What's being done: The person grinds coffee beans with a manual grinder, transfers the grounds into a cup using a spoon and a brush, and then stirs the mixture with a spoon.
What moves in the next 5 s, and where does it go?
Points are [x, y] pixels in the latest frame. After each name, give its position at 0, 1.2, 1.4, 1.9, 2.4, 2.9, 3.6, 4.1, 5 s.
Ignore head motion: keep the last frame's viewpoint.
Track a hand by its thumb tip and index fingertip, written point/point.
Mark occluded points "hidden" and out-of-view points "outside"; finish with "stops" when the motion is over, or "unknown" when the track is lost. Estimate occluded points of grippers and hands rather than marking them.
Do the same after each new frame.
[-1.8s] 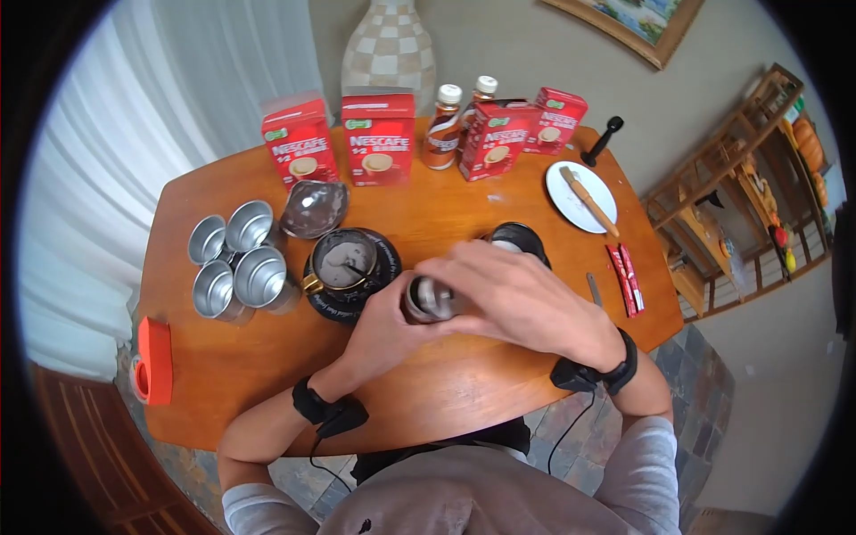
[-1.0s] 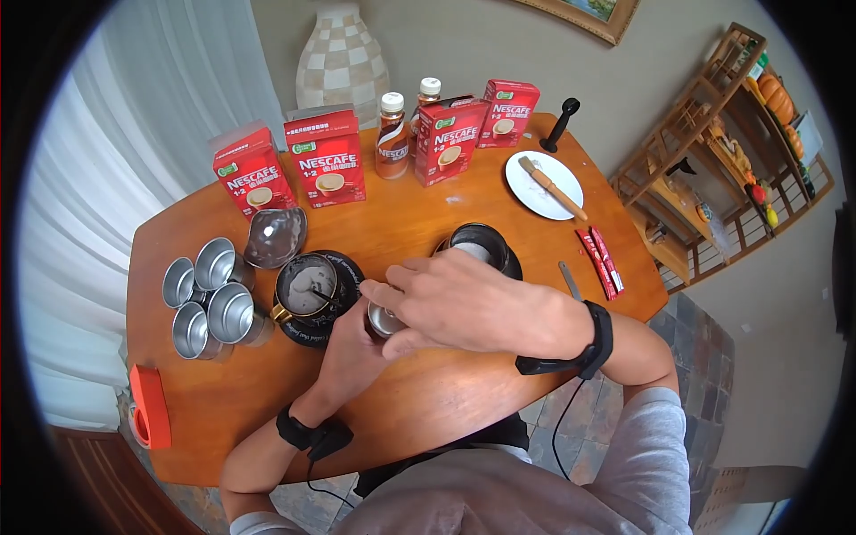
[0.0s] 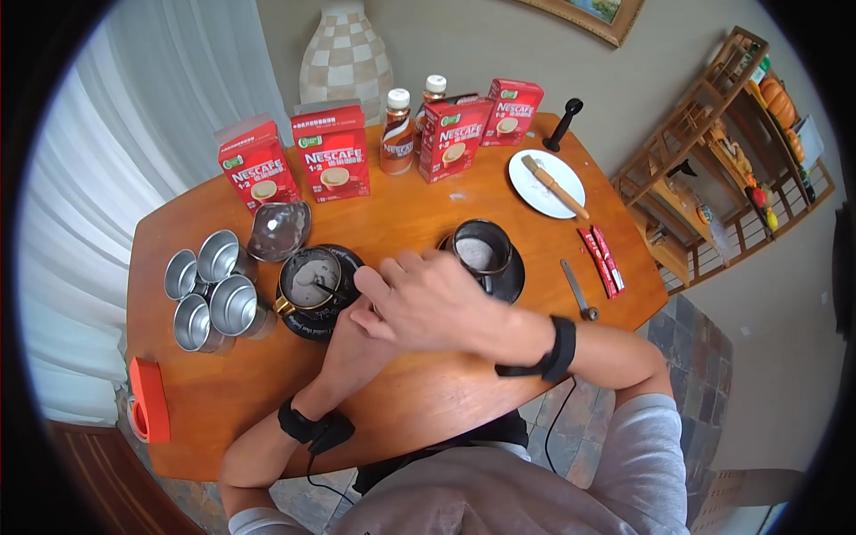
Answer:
wooden-handled brush: [555, 187] [551, 183] [565, 164] [559, 157] [558, 170] [569, 157] [580, 181] [591, 198] [554, 193]
right hand: [352, 320]/[383, 285] [565, 195]/[571, 189] [579, 177]/[579, 177] [569, 163]/[567, 163] [567, 164]/[563, 162] [575, 159]/[575, 159] [587, 178]/[588, 181] [594, 197]/[596, 201] [565, 196]/[565, 194]

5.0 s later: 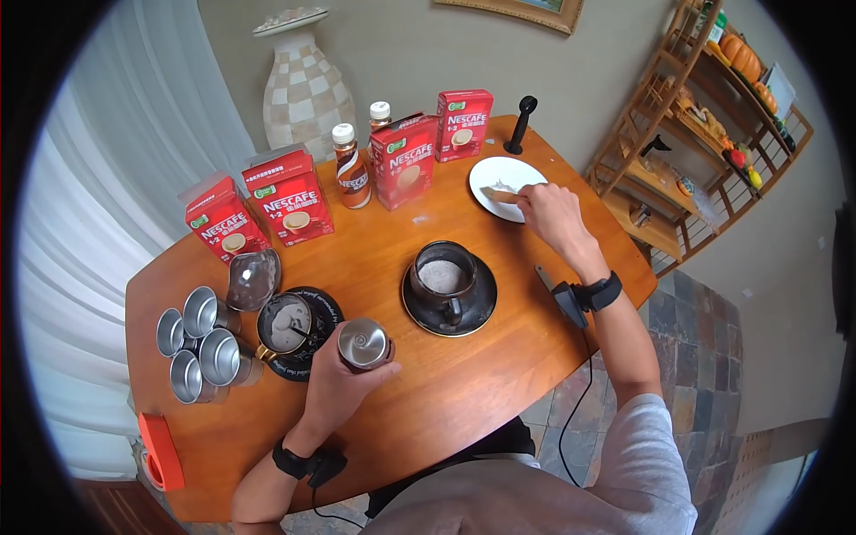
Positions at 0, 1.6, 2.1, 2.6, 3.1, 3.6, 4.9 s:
wooden-handled brush: [515, 199] [536, 191] [549, 203] [560, 196] [551, 197] [545, 212] [518, 183]
right hand: [527, 201]/[528, 198] [554, 196]/[549, 189] [573, 204]/[566, 195] [583, 197]/[574, 186] [568, 202]/[566, 196] [553, 218]/[561, 222] [529, 193]/[537, 188]

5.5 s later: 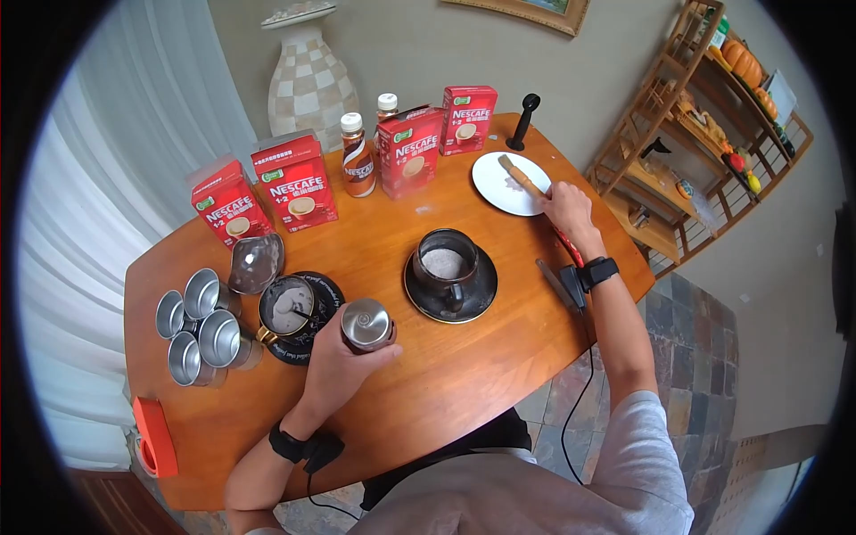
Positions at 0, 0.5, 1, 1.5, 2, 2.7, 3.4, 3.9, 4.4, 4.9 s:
round steel grinder lid: [365, 322] [366, 319] [370, 319] [377, 325] [372, 337] [371, 328] [379, 328] [386, 325] stops
metal grinder crank handle: [554, 282] [554, 282] [554, 282] [554, 282] [554, 282] [554, 282] [573, 305] [427, 317] [419, 318] [414, 295]
left hand: [396, 348]/[379, 321] [396, 348]/[380, 321] [399, 350]/[381, 318] [405, 356]/[384, 318] [401, 359]/[387, 330] [402, 356]/[389, 331] [405, 361]/[386, 325] stops
right hand: [541, 200]/[552, 198] [548, 234]/[554, 242] [541, 291]/[545, 287] [478, 330]/[481, 314] [389, 360]/[367, 327] [460, 300]/[498, 269] [567, 289]/[575, 292] [461, 350]/[442, 320] [464, 326]/[425, 310] [451, 287]/[405, 284]

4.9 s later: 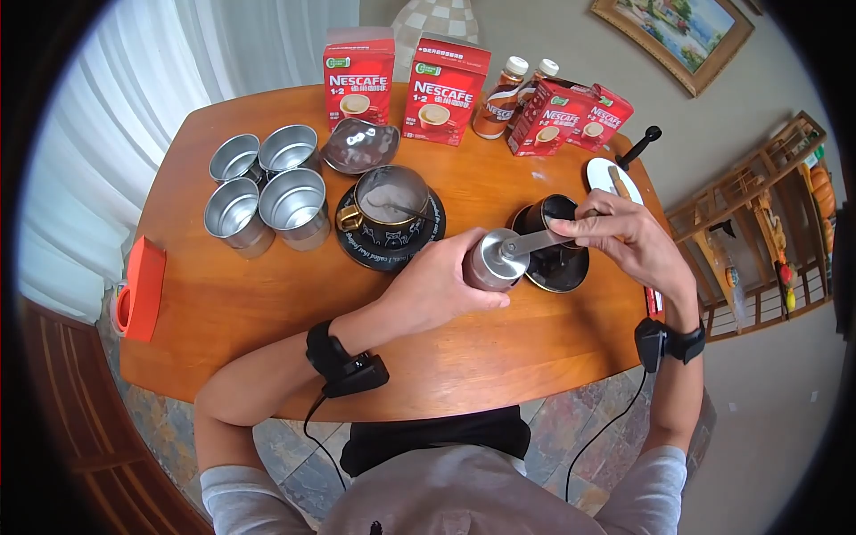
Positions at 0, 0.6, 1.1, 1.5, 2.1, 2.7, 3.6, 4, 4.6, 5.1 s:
metal grinder crank handle: [543, 239] [540, 274] [529, 287] [538, 265] [546, 241] [533, 261] [541, 263] [545, 264] [490, 293] [532, 233]
right hand: [583, 246]/[553, 221] [579, 317]/[560, 274] [541, 352]/[529, 311] [367, 297]/[396, 269] [564, 204]/[578, 218] [500, 293]/[505, 239] [470, 273]/[502, 238] [541, 296]/[563, 254] [436, 360]/[444, 326] [546, 189]/[555, 190]

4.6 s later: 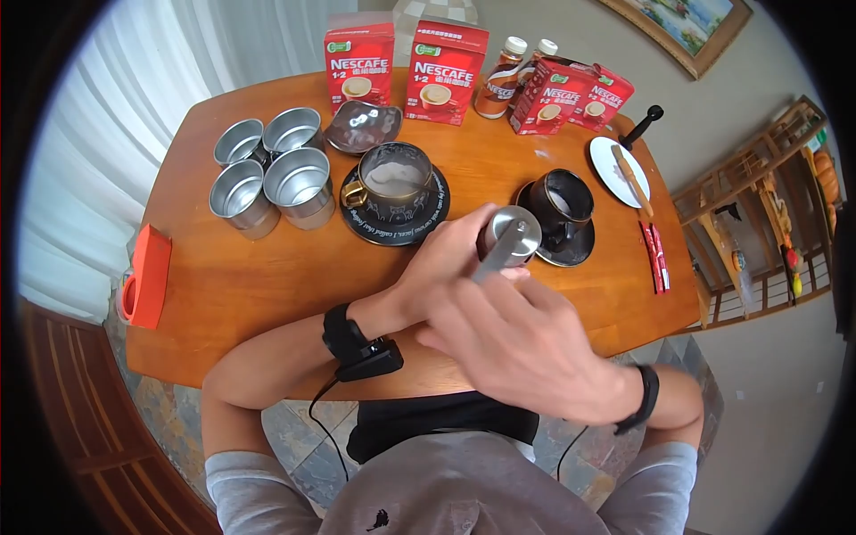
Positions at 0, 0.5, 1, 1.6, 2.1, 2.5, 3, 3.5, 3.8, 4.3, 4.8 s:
steel manual coffee grinder: [506, 239] [507, 240] [521, 248] [515, 248] [513, 248] [512, 248] [510, 245] [514, 245] stops
metal grinder crank handle: [495, 259] [535, 205] [548, 226] [564, 252] [555, 232] [547, 216] [504, 264] [541, 210] [549, 279] [511, 225] [557, 267]
left hand: [520, 282]/[512, 230] [521, 278]/[511, 228] [533, 283]/[516, 242] [528, 282]/[515, 241] [530, 284]/[523, 237] [528, 282]/[512, 239] [534, 281]/[514, 247] [527, 280]/[513, 240] [531, 280]/[514, 242] [525, 280]/[514, 234] [527, 281]/[515, 242]
right hand: [442, 329]/[449, 291] [548, 160]/[557, 161] [402, 305]/[431, 283] [591, 247]/[609, 252] [371, 226]/[399, 194] [568, 176]/[581, 175] [420, 329]/[447, 307] [547, 157]/[560, 155] [551, 329]/[575, 324] [404, 153]/[425, 138] [576, 296]/[594, 296]

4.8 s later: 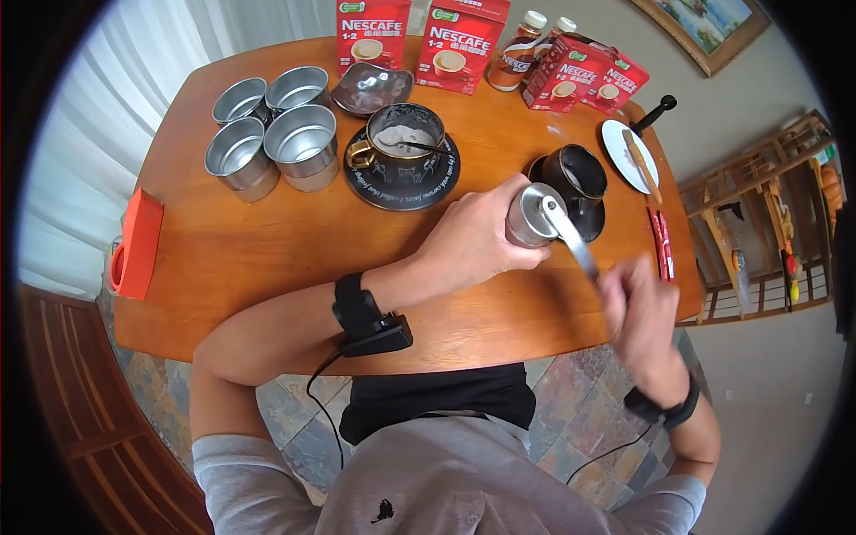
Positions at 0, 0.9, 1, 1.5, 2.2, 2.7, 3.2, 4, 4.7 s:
metal grinder crank handle: [574, 241] [577, 211] [573, 234] [570, 246] [565, 263] [524, 195] [569, 240] [566, 192] [556, 217]
right hand: [592, 273]/[610, 274] [601, 195]/[619, 204] [588, 267]/[613, 274] [378, 174]/[412, 146] [545, 326]/[582, 323] [405, 128]/[430, 109] [579, 279]/[605, 277] [586, 159]/[604, 161] [413, 120]/[430, 102]

